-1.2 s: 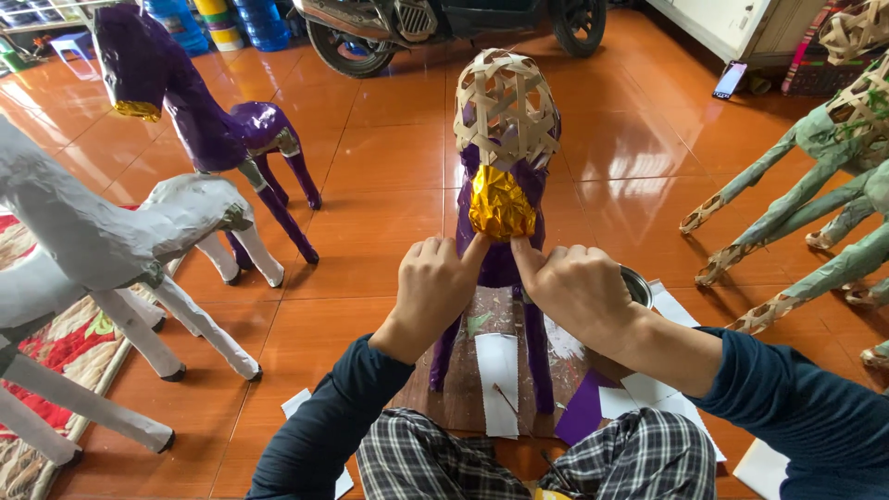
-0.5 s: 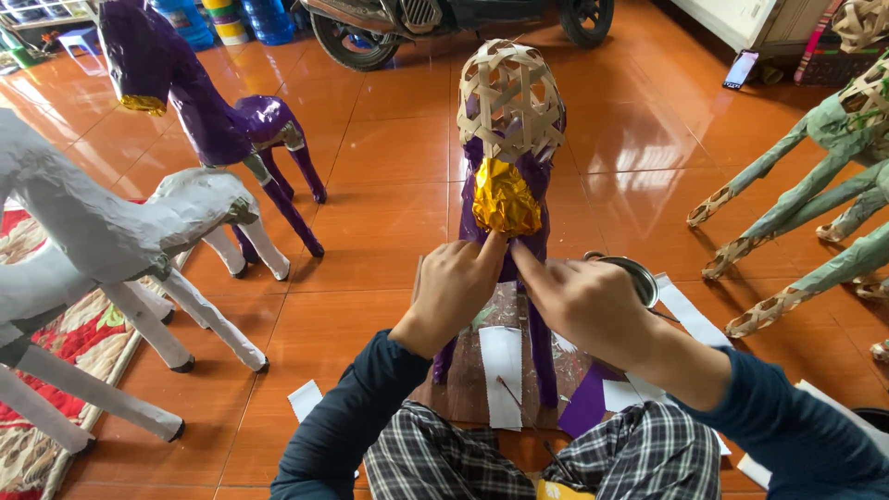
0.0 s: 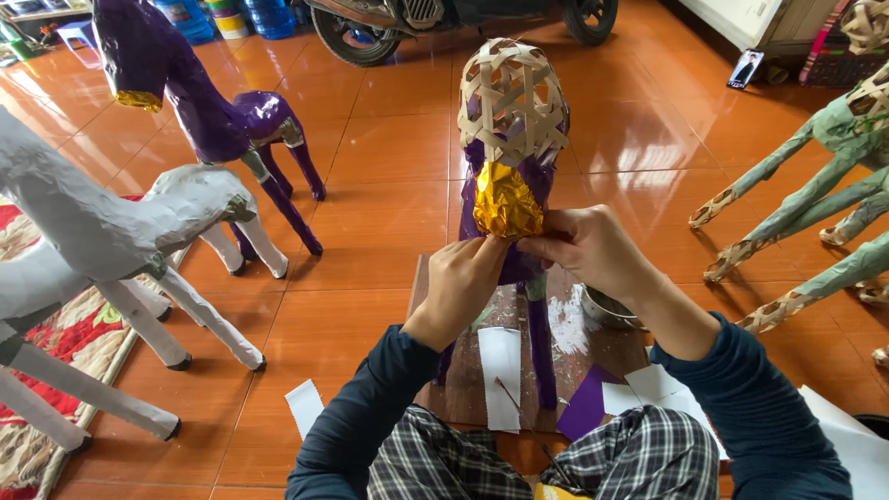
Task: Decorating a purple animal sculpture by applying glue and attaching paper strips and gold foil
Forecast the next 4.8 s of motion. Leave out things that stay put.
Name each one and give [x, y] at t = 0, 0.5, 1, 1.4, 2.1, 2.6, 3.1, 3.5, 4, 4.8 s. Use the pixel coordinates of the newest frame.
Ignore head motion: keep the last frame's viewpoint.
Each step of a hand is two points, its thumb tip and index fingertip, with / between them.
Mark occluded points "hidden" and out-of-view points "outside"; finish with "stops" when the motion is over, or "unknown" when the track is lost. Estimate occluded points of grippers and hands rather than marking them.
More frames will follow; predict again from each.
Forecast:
left hand: [505, 241]/[507, 237] [502, 242]/[504, 237] [508, 237]/[503, 240] [504, 239]/[504, 239] [510, 241]/[512, 235] [512, 241]/[508, 248] [514, 239]/[502, 240] [515, 255]/[516, 224] [515, 271]/[497, 217] [518, 279]/[511, 220]
right hand: [517, 246]/[538, 256] [514, 248]/[528, 248] [520, 243]/[528, 251] [520, 240]/[527, 253] [531, 236]/[537, 236] [516, 234]/[551, 256] [508, 242]/[510, 262] [523, 234]/[520, 252] [521, 241]/[523, 251] [521, 185]/[505, 133]

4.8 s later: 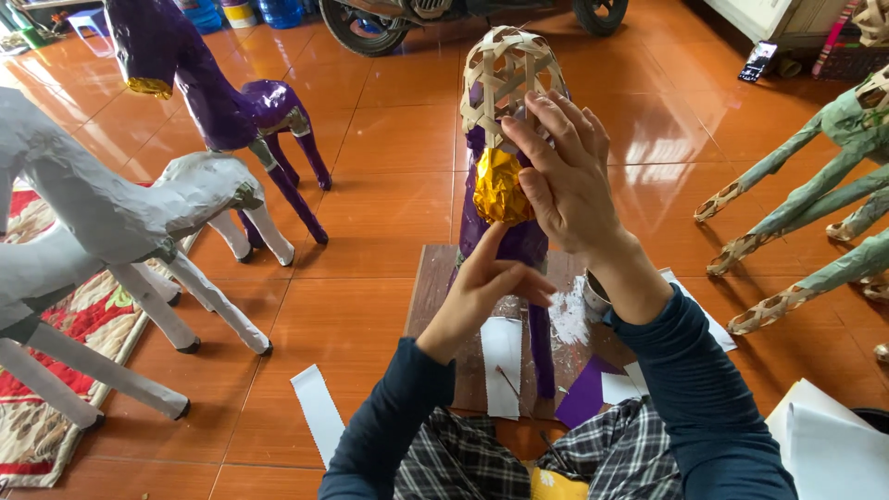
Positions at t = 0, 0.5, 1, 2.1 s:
purple horse sculpture with woven bamboo head: [503, 193] [503, 193] [514, 202] [505, 226]
left hand: [518, 267]/[512, 210] [495, 241]/[493, 208] [436, 376]/[438, 374] [440, 351]/[432, 336]
right hand: [519, 173]/[504, 122] [531, 175]/[514, 113] [497, 317]/[490, 319] [521, 284]/[542, 265]

